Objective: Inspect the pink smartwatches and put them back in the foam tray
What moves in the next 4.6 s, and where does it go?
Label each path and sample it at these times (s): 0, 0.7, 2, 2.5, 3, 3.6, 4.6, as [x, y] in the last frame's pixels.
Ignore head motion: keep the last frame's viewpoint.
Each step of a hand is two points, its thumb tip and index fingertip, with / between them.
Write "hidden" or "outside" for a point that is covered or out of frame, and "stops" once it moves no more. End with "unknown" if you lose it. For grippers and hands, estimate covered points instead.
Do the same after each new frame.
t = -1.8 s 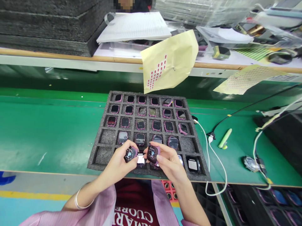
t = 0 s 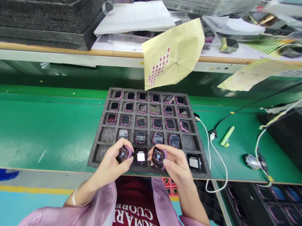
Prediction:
pink smartwatch: [124, 154] [132, 149] [131, 151] [121, 145] [127, 148] [128, 151] [127, 157]
pink smartwatch: [159, 157] [154, 150] [196, 145] [192, 144] stops
pink smartwatch: [175, 141] [175, 141] [175, 141] [173, 140] [179, 154] [159, 168] [151, 160]
left hand: [132, 155]/[131, 151] [130, 149]/[138, 139] [135, 150]/[137, 143] [126, 151]/[127, 132] [134, 153]/[133, 136] [134, 154]/[134, 138] [132, 161]/[133, 154]
right hand: [164, 161]/[157, 146] [157, 150]/[154, 134] [194, 148]/[195, 136] [171, 138]/[169, 135] [170, 147]/[172, 141] [167, 169]/[156, 151] [154, 161]/[147, 147]

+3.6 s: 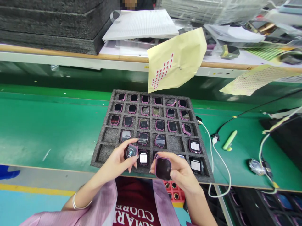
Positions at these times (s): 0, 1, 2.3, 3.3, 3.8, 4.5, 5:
pink smartwatch: [131, 152] [130, 158] [130, 159] [133, 153] [135, 155] [136, 155] [115, 143]
pink smartwatch: [163, 168] [155, 160] [151, 160] [153, 153] [155, 154] [157, 155] [160, 157]
left hand: [137, 155]/[137, 139] [135, 162]/[136, 155] [138, 161]/[136, 155] [137, 156]/[139, 143] [135, 155]/[140, 143] [139, 155]/[143, 145] [123, 150]/[120, 130]
right hand: [170, 170]/[159, 152] [157, 162]/[150, 148] [151, 162]/[147, 148] [156, 154]/[151, 139] [157, 154]/[154, 140] [162, 152]/[158, 141] [166, 156]/[161, 145]

